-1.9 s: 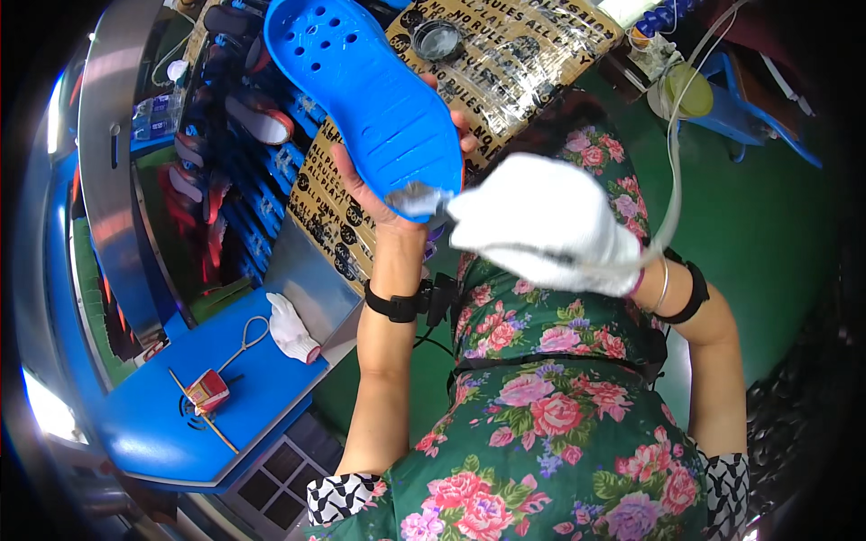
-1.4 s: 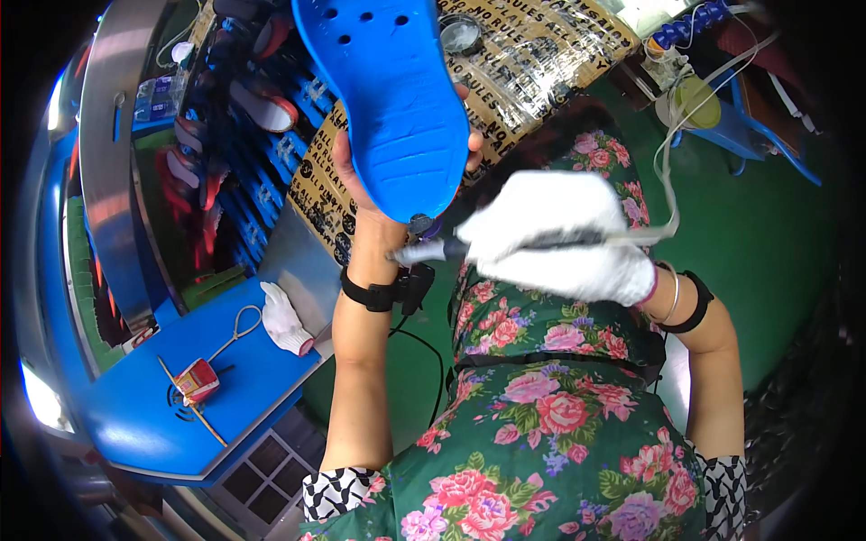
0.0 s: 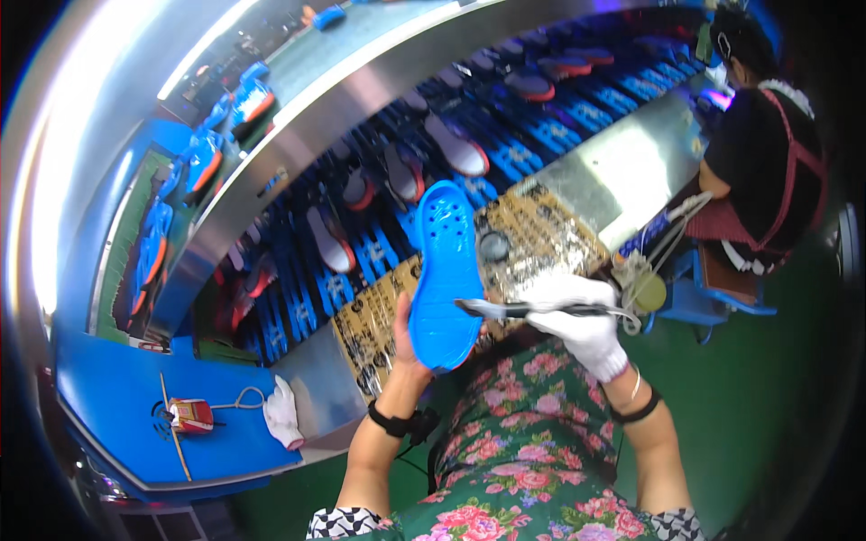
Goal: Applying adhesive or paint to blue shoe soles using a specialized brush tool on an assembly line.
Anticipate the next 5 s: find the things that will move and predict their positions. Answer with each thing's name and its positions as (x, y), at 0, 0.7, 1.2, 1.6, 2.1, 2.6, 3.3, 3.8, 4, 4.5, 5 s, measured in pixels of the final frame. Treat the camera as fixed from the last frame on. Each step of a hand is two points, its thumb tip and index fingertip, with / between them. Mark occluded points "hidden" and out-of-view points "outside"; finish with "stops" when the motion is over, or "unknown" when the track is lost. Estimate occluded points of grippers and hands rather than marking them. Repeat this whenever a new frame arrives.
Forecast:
glue brush with feed tube: (521, 310) (523, 293) (536, 266) (546, 260) (546, 261) (529, 260) (472, 292) (483, 279) (466, 314) (480, 304) (485, 313)
blue and orange shoe sole: (445, 277) (320, 51) (243, 118) (243, 118) (243, 118) (243, 118) (243, 118) (243, 118) (243, 118) hidden hidden
blue and orange shoe sole: hidden outside outside outside outside (365, 103) (471, 323) (473, 316) (471, 306) (456, 322) (455, 305)
left hand: (394, 289)/(459, 276) (281, 80)/(336, 60) (454, 2)/outside outside outside (371, 125)/(378, 95) (425, 315)/(483, 299) (420, 314)/(462, 282) (431, 322)/(469, 294) (410, 319)/(462, 299) (411, 312)/(472, 289)
right hand: (537, 314)/(533, 299) (530, 297)/(529, 285) (543, 269)/(542, 260) (557, 264)/(557, 255) (551, 263)/(548, 254) (533, 258)/(533, 248) (478, 303)/(477, 284) (485, 295)/(481, 277) (466, 330)/(458, 316) (487, 321)/(488, 309) (494, 340)/(487, 326)

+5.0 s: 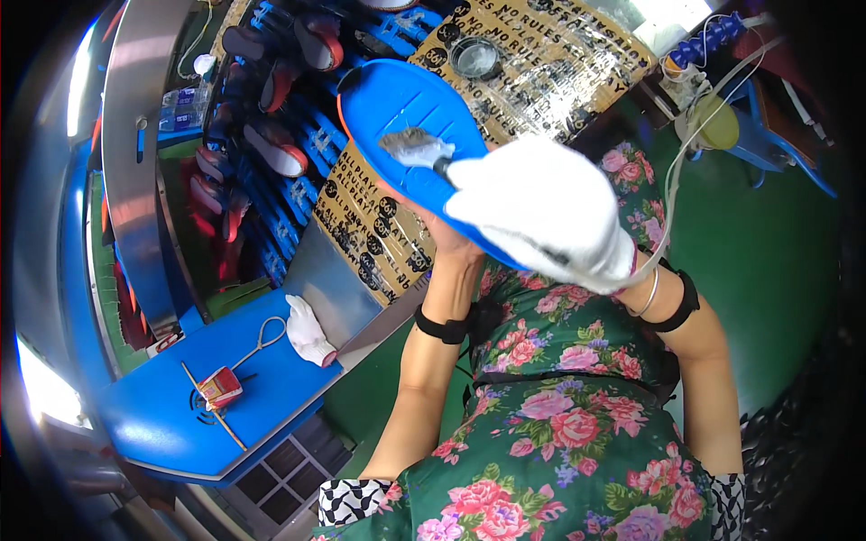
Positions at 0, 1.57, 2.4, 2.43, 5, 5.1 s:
glue brush with feed tube: (457, 176) (501, 226) (483, 274) (482, 277) (457, 219) (470, 236)
blue and orange shoe sole: (433, 162) (398, 166) (452, 166) (456, 166) (403, 139) (393, 143)
left hand: (374, 193)/(452, 132) (343, 184)/(415, 140) (370, 135)/(481, 129) (374, 135)/(484, 131) (377, 183)/(461, 112) (373, 187)/(448, 111)
right hand: (487, 219)/(463, 200) (505, 251)/(499, 230) (521, 301)/(484, 302) (519, 300)/(486, 301) (494, 221)/(482, 203) (493, 232)/(478, 215)

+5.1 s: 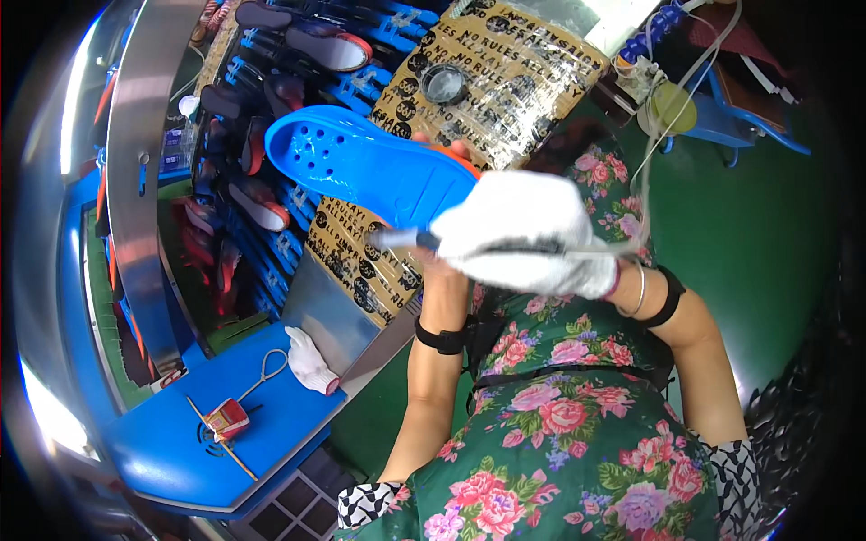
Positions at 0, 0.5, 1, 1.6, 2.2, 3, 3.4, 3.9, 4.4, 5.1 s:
glue brush with feed tube: (447, 242) (454, 248) (484, 222) (466, 281) (473, 279) (519, 152) (534, 119) (523, 135) (519, 136) (543, 92)
blue and orange shoe sole: (374, 168) (372, 163) (374, 149) (413, 151) (417, 144) (377, 178) (73, 120) hidden (116, 39) (117, 54)
left hand: (359, 210)/(420, 135) (342, 203)/(415, 129) (331, 195)/(410, 123) (344, 176)/(446, 133) (350, 171)/(448, 138) (309, 246)/(395, 159) unknown
right hand: (468, 237)/(451, 222) (478, 278)/(460, 267) (488, 243)/(482, 228) (499, 309)/(476, 309) (487, 287)/(479, 276) (541, 168)/(535, 148) (550, 130)/(545, 108) (531, 139)/(524, 125) (526, 139)/(519, 125) (548, 97)/(542, 88)

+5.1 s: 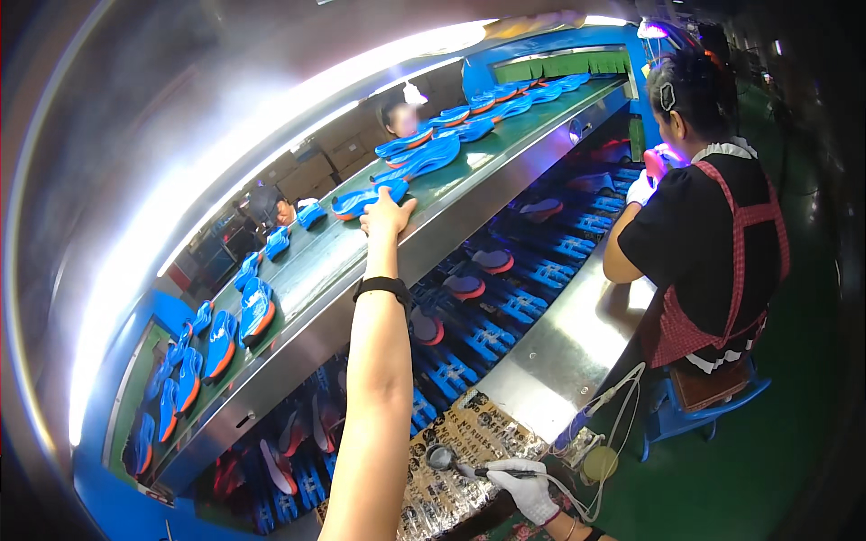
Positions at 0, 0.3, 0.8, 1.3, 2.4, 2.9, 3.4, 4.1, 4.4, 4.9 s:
glue brush with feed tube: (490, 472) (484, 478) (476, 468) (419, 510) (408, 522) outside outside outside outside outside
blue and orange shoe sole: (368, 200) (342, 209) (354, 489) (426, 516) (410, 519) (397, 516) (384, 507) (379, 503) (381, 498) (406, 500)
left hand: (415, 204)/(384, 187) (316, 196)/(324, 204) (341, 483)/(368, 466) (379, 504)/(421, 483) (366, 517)/(420, 499) (351, 514)/(424, 517) (343, 511)/(409, 504) (336, 500)/(392, 502) (333, 489)/(393, 486) (356, 480)/(427, 485)
right hand: (492, 475)/(490, 469) (486, 480)/(483, 473) (484, 469)/(482, 460) (424, 515)/(420, 503) outside/(410, 535) outside outside outside outside outside

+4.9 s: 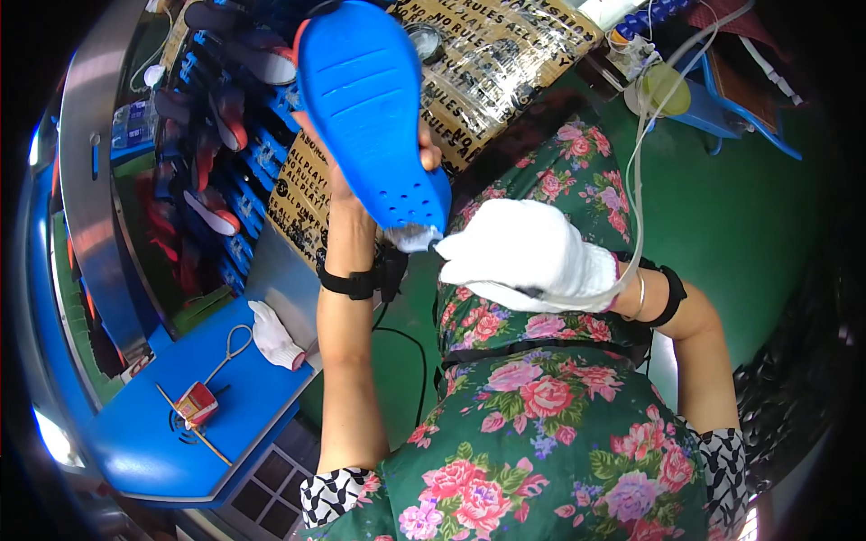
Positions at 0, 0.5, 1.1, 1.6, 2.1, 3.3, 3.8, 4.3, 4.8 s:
glue brush with feed tube: (447, 249) (454, 276) (455, 254) (474, 238) (514, 170) (503, 188) (514, 129) (514, 163) (534, 142)
blue and orange shoe sole: (372, 122) (452, 149) (450, 152) (468, 161) (466, 191) (471, 182) (459, 177) (462, 139) (459, 121)
left hand: (280, 128)/(406, 86) (382, 96)/(458, 105) (396, 96)/(469, 117) (391, 102)/(466, 105) (406, 131)/(488, 151) (407, 127)/(508, 142) (391, 142)/(493, 144) (425, 151)/(467, 140) (393, 158)/(487, 99)
right hand: (469, 276)/(456, 272) (488, 292)/(462, 284) (493, 287)/(477, 283) (494, 247)/(490, 235) (528, 165)/(518, 153) (518, 185)/(505, 173) (529, 145)/(520, 121) (524, 186)/(516, 164) (550, 172)/(552, 158)

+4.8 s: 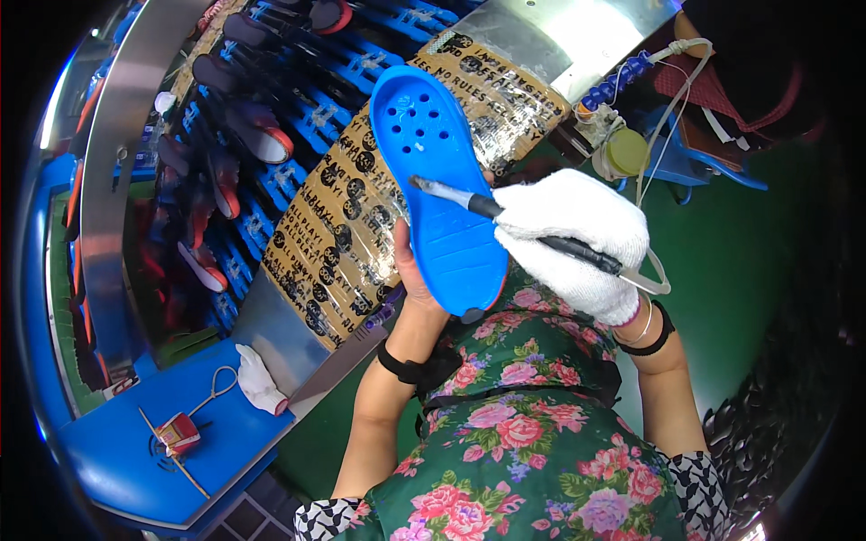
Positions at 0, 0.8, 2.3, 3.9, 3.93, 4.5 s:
glue brush with feed tube: (498, 212) (472, 191) (474, 256) (472, 270) (468, 277) (462, 255)
blue and orange shoe sole: (440, 192) (450, 195) (403, 151) (430, 144) (430, 144) (423, 162)
left hand: (383, 223)/(465, 172) (423, 222)/(470, 192) (362, 177)/(453, 132) (364, 156)/(458, 138) (366, 156)/(458, 139) (373, 174)/(448, 158)
right hand: (511, 235)/(511, 224) (498, 235)/(485, 211) (490, 288)/(485, 279) (478, 285)/(476, 273) (481, 282)/(478, 269) (479, 279)/(467, 273)

